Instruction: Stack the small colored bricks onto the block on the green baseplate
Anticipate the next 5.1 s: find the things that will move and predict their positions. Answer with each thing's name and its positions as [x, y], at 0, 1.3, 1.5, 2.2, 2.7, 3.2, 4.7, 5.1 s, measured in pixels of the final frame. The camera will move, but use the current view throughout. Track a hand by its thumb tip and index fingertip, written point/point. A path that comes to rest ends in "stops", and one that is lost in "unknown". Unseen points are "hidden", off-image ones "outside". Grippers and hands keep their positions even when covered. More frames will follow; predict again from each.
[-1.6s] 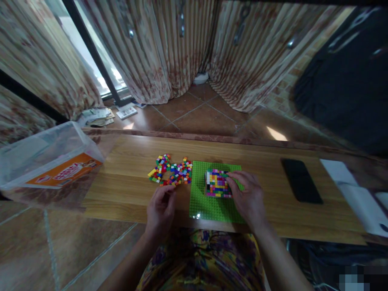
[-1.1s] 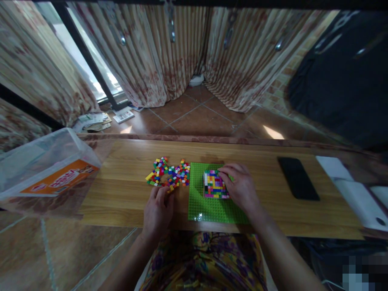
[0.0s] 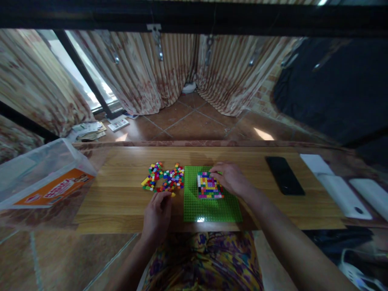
yellow brick: [173, 195] [219, 175] stops
left hand: [171, 199]/[172, 196] [193, 198]/[191, 189] [195, 191]/[194, 179] [213, 172]/[217, 177] [212, 171]/[216, 176] [211, 172]/[216, 176] [170, 192]/[172, 195] [143, 185]/[145, 182]
right hand: [211, 174]/[209, 177] [224, 178]/[220, 177] [221, 174]/[217, 174] [218, 174]/[215, 174] [224, 169]/[217, 170] [217, 170]/[213, 172] [225, 177]/[217, 177] [225, 177]/[217, 177]

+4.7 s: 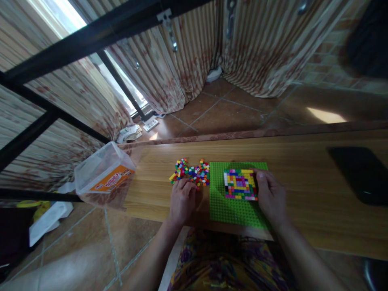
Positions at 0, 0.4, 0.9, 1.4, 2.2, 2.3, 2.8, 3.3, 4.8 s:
green baseplate with multicolored block: [239, 193] [239, 193] [239, 193] [239, 193] [239, 193] [239, 193] [239, 193] [239, 193] [259, 194]
long yellow brick: [173, 176] [174, 175] [172, 174] [217, 176] [232, 182] [232, 182] hidden hidden hidden
left hand: [195, 188]/[198, 190] [171, 179]/[173, 176] [170, 176]/[171, 176] [213, 178]/[217, 177] [229, 176]/[224, 172] [228, 176]/[224, 171] [235, 178]/[230, 171] [236, 178]/[231, 170] [242, 188]/[243, 175]
right hand: [260, 174]/[249, 173] [260, 175]/[249, 174] [259, 173]/[248, 173] [259, 173]/[247, 172] [258, 173]/[247, 172] [257, 172]/[247, 173] [257, 173]/[248, 172] [257, 173]/[247, 172] [282, 184]/[278, 181]

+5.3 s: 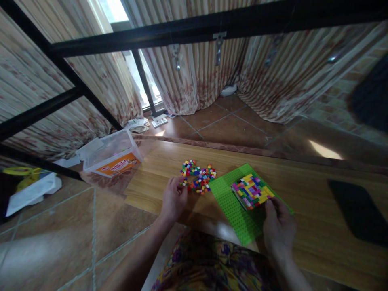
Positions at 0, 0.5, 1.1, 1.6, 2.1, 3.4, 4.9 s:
left hand: [185, 187]/[188, 180] [180, 183]/[182, 181] [227, 184]/[233, 180] [236, 180]/[242, 180] [241, 175]/[244, 178] [241, 175]/[242, 177] [192, 174]/[192, 171]
right hand: [269, 202]/[268, 197] [260, 198]/[261, 192] [254, 201]/[258, 193] [254, 202]/[257, 193] [254, 202]/[256, 193] [254, 202]/[255, 192] [272, 205]/[273, 196]

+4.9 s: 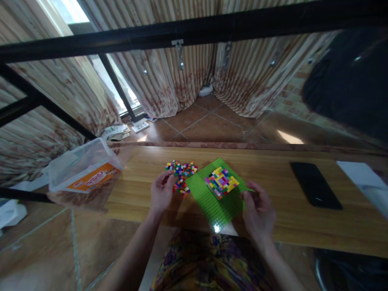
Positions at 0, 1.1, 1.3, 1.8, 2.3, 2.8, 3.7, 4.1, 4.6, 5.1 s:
left hand: [174, 176]/[175, 173] [183, 202]/[185, 192] [185, 200]/[187, 194] [185, 196]/[187, 196] [185, 195]/[187, 196] [185, 195]/[187, 195] [185, 196]/[186, 195] [185, 195]/[186, 195] [183, 198]/[185, 195] [200, 198]/[201, 195]
right hand: [247, 193]/[248, 185] [189, 196]/[187, 198] [191, 196]/[186, 197] [199, 192]/[198, 191] [232, 177]/[226, 174] [227, 173]/[221, 170] [224, 169]/[224, 168] [223, 168]/[223, 168] [236, 173]/[232, 174] [209, 199]/[204, 193]

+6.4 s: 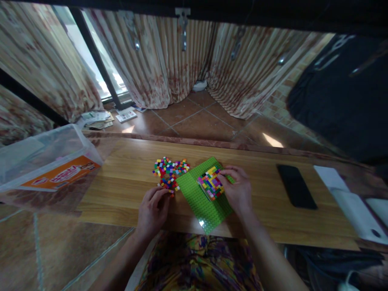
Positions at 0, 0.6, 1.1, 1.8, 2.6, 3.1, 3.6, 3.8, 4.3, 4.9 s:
small pink brick: hidden hidden hidden hidden hidden [189, 198] [194, 203] [195, 204] [216, 187] [215, 176]
left hand: [169, 197]/[171, 193] [169, 197]/[172, 193] [169, 197]/[172, 193] [169, 197]/[172, 194] [170, 193]/[173, 193] [185, 201]/[188, 200] [193, 207]/[197, 207] [194, 207]/[197, 208] [189, 204]/[194, 203] [189, 209]/[193, 209]
right hand: [220, 174]/[219, 174] [220, 175]/[218, 176] [221, 178]/[215, 175] [222, 169]/[218, 169] [226, 174]/[222, 173] [200, 200]/[196, 191] [197, 205]/[190, 201] [198, 206]/[191, 203] [220, 191]/[213, 186] [217, 175]/[215, 174]

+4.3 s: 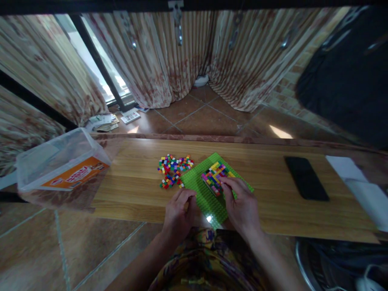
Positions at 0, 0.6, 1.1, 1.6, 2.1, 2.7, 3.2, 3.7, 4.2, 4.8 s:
small pink brick: [219, 181] [218, 170] [218, 169] hidden hidden hidden hidden hidden hidden hidden
left hand: [194, 198]/[198, 198] [194, 204]/[198, 203] [194, 204]/[198, 204] [194, 201]/[197, 197] [212, 170]/[215, 171] [215, 167]/[217, 164] [217, 168]/[218, 163] [214, 167]/[215, 161] [178, 187]/[182, 185] [178, 192]/[182, 193]
right hand: [224, 185]/[217, 180] [221, 170]/[218, 169] [219, 169]/[219, 168] [218, 168]/[221, 168] [235, 169]/[233, 168] [235, 171]/[231, 170] stops

